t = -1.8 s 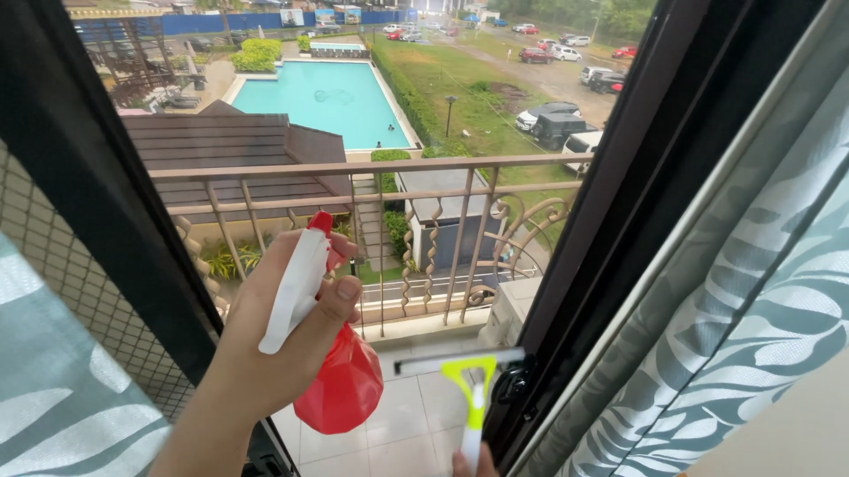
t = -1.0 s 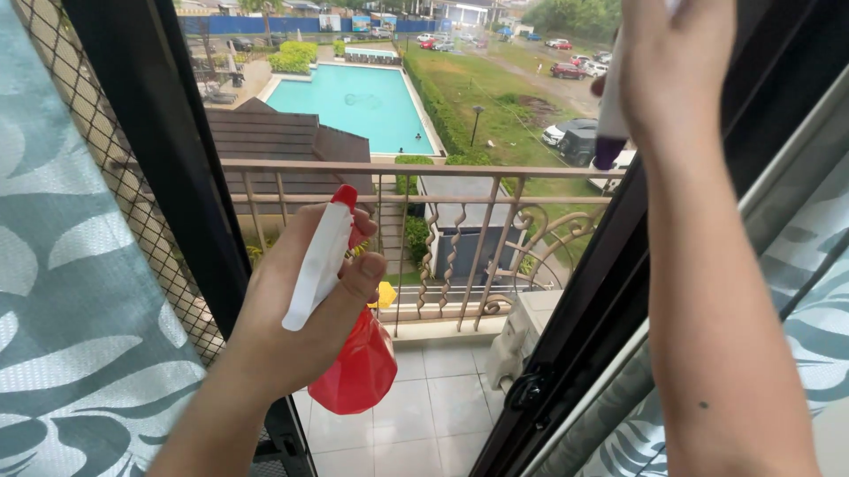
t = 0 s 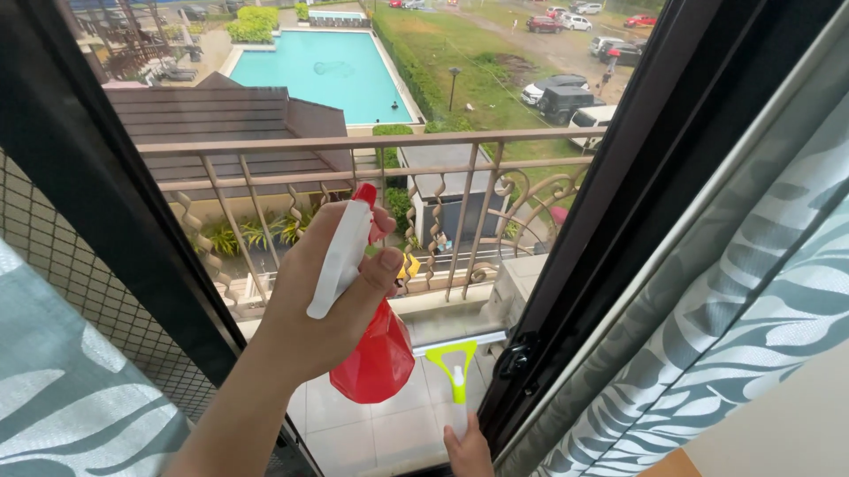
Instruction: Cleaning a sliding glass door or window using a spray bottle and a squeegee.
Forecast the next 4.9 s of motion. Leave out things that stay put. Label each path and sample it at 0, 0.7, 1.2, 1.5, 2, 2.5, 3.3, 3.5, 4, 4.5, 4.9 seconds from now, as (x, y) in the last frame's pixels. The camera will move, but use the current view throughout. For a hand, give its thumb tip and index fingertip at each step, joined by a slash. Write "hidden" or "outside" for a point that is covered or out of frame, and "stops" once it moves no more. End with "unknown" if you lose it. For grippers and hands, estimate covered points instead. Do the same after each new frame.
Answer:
red spray bottle with white trigger head: (362, 298) (299, 241) (287, 99) (326, 27) (305, 29) (404, 59) (368, 234) (347, 258) (259, 148) (144, 124) (214, 246)
green and white squeegee: (459, 387) (565, 150) outside outside outside outside (497, 310) (502, 266) outside outside (374, 56)
left hand: (394, 250)/(387, 227) (339, 175)/(328, 151) outside outside outside outside (409, 162)/(398, 146) (386, 185)/(372, 163) (313, 40)/(286, 24) outside (273, 151)/(258, 111)
right hand: (446, 425)/(461, 410) (511, 226)/(533, 205) outside outside outside outside (475, 334)/(487, 334) unknown

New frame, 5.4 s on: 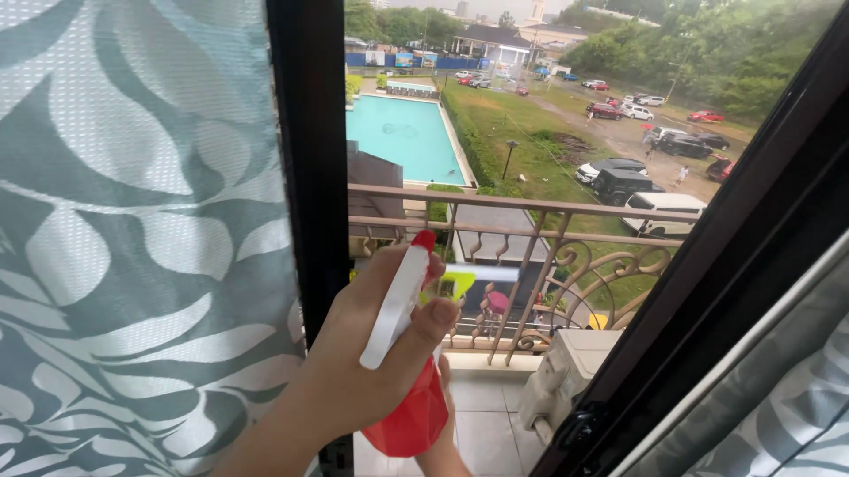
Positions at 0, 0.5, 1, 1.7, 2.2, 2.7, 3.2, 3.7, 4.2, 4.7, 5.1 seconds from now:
red spray bottle with white trigger head: (405, 355) (403, 350) (417, 247) (453, 212) (482, 236) (458, 279) (456, 285) (449, 310) (441, 372) (415, 386) (402, 379)
green and white squeegee: (452, 291) (501, 350) outside outside outside (707, 187) (661, 219) (609, 251) (546, 394) (547, 413) (459, 201)
left hand: (450, 307)/(436, 271) (443, 296)/(427, 257) (494, 171)/(460, 148) (539, 133)/(502, 117) (546, 176)/(516, 148) (507, 224)/(485, 201) (502, 238)/(486, 218) (491, 265)/(483, 241) (475, 334)/(470, 307) (450, 345)/(437, 310) (440, 342)/(425, 305)
right hand: (398, 411)/(433, 371) (494, 404)/(519, 381) outside outside outside (667, 253)/(679, 270) (615, 283)/(611, 289) (577, 304)/(574, 313) (523, 423)/(524, 425) (529, 417)/(544, 401) (505, 250)/(528, 214)

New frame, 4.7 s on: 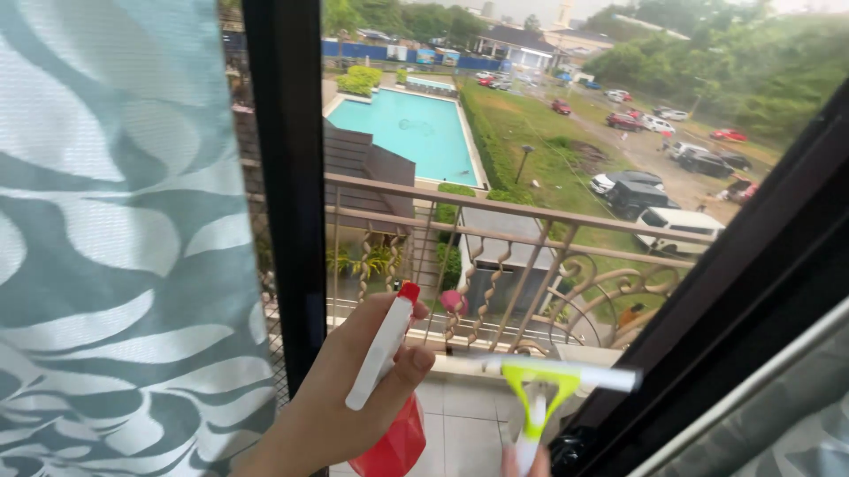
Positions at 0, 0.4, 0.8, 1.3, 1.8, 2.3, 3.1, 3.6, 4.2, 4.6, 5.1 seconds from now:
red spray bottle with white trigger head: (389, 391) (374, 383) (369, 389) (373, 399) (354, 413) (338, 403) (407, 426) (436, 423) (403, 439) (448, 437) (422, 433)
green and white squeegee: (533, 424) (452, 202) (390, 167) (567, 199) (685, 230) (416, 279) (679, 337) (817, 254) (607, 343) (561, 423) (492, 351)
left hand: (428, 351)/(419, 313) (417, 347)/(405, 308) (418, 352)/(412, 315) (415, 362)/(414, 325) (398, 367)/(390, 334) (365, 375)/(363, 334) (441, 387)/(441, 357) (469, 392)/(470, 358) (438, 405)/(432, 379) (485, 409)/(477, 381) (461, 403)/(455, 375)
right hand: (515, 427)/(532, 411) (496, 255)/(522, 220) (449, 201)/(487, 189) (612, 235)/(644, 216) (666, 287)/(673, 283) (470, 309)/(493, 280) (722, 381)/(764, 383) (765, 361)/(807, 337) (562, 378)/(585, 376) (526, 451)/(548, 447) (525, 393)/(540, 369)

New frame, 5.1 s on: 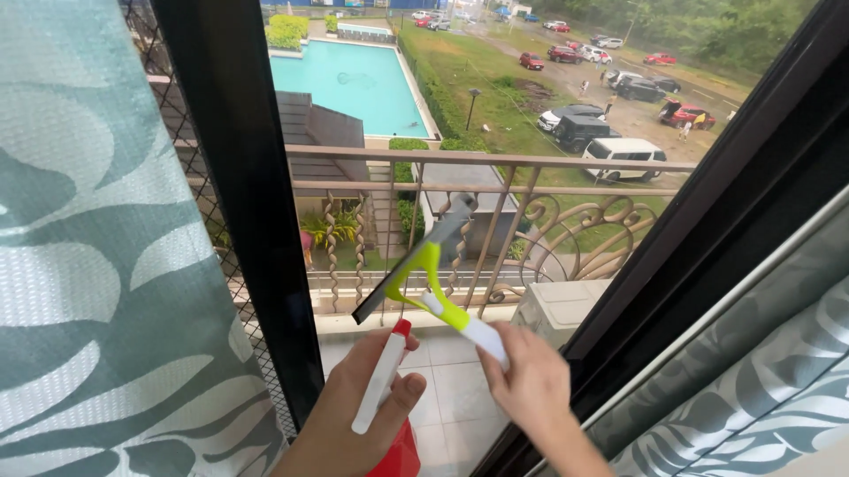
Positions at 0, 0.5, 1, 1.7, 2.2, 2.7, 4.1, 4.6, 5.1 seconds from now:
red spray bottle with white trigger head: (385, 411) (385, 418) (375, 408) (440, 413) (397, 421) (373, 407) (385, 328) (366, 331) (328, 270)
green and white squeegee: (451, 313) (408, 305) (368, 302) (648, 315) (581, 331) (437, 304) hidden hidden (388, 191)
left hand: (422, 375)/(414, 346) (422, 381)/(416, 350) (415, 372)/(408, 341) (482, 382)/(474, 349) (441, 385)/(433, 355) (409, 375)/(397, 338) (427, 291)/(418, 268) (406, 279)/(389, 256) (365, 212)/(332, 181)
right hand: (487, 349)/(499, 324) (476, 327)/(478, 295) (438, 324)/(447, 299) (701, 345)/(726, 339) (639, 362)/(655, 340) (481, 326)/(506, 286) unknown

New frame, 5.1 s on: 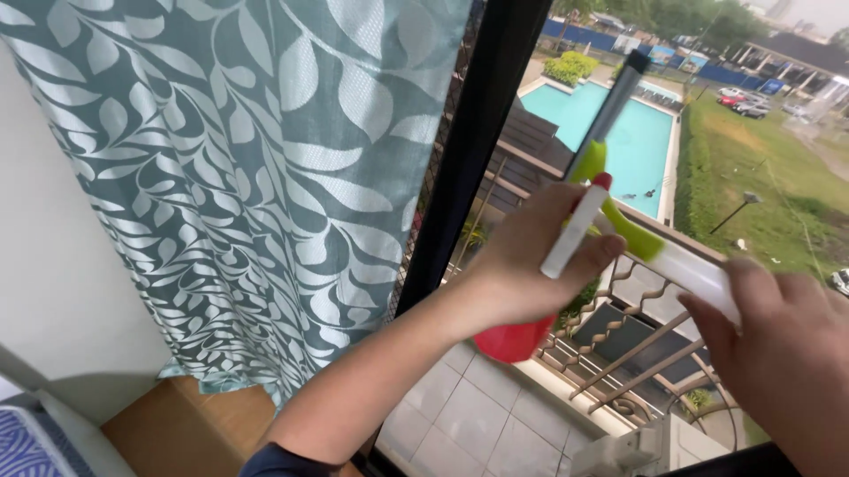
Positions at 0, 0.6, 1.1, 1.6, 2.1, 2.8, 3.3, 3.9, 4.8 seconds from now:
red spray bottle with white trigger head: (541, 278) (581, 228) (591, 220) (602, 228) (606, 232) (638, 274) (636, 307) (595, 330) (557, 302)
green and white squeegee: (637, 240) (711, 156) outside outside outside outside outside (667, 414) outside
left hand: (619, 245)/(597, 200) (686, 174)/(660, 146) (694, 170)/(674, 136) (707, 176)/(671, 164) (721, 180)/(690, 149) (764, 238)/(729, 186) (722, 276)/(717, 244) (653, 305)/(658, 265) (617, 274)/(613, 237)
right hand: (695, 295)/(741, 275) (786, 213)/(824, 200) unknown

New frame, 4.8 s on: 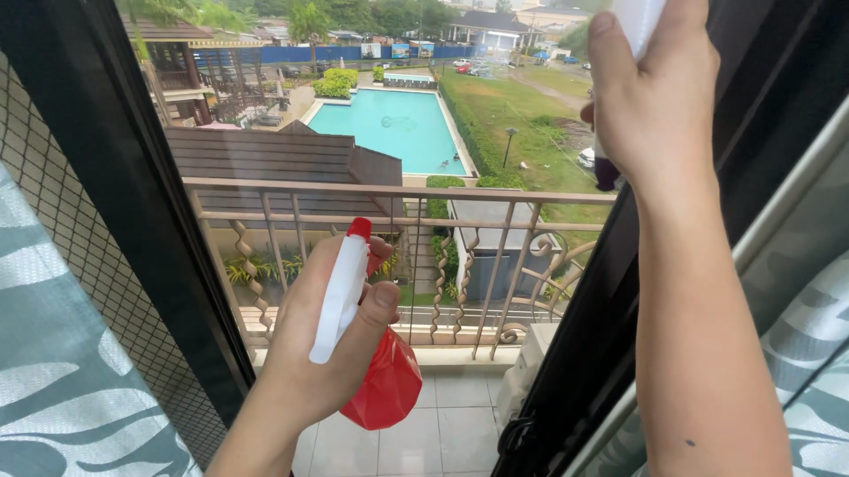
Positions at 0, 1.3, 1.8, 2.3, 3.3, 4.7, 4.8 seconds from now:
red spray bottle with white trigger head: (369, 329) (375, 370) (359, 385) (339, 388) (363, 372) (366, 382) (358, 383)
green and white squeegee: (634, 33) (516, 391) (492, 432) (470, 470) (624, 132) (490, 476) outside
left hand: (394, 284)/(383, 254) (398, 331)/(385, 302) (386, 343)/(376, 311) (364, 349)/(352, 311) (400, 348)/(394, 306) (397, 351)/(382, 315) (389, 353)/(374, 312)
right hand: (601, 13)/outside (491, 417)/(515, 405) unknown

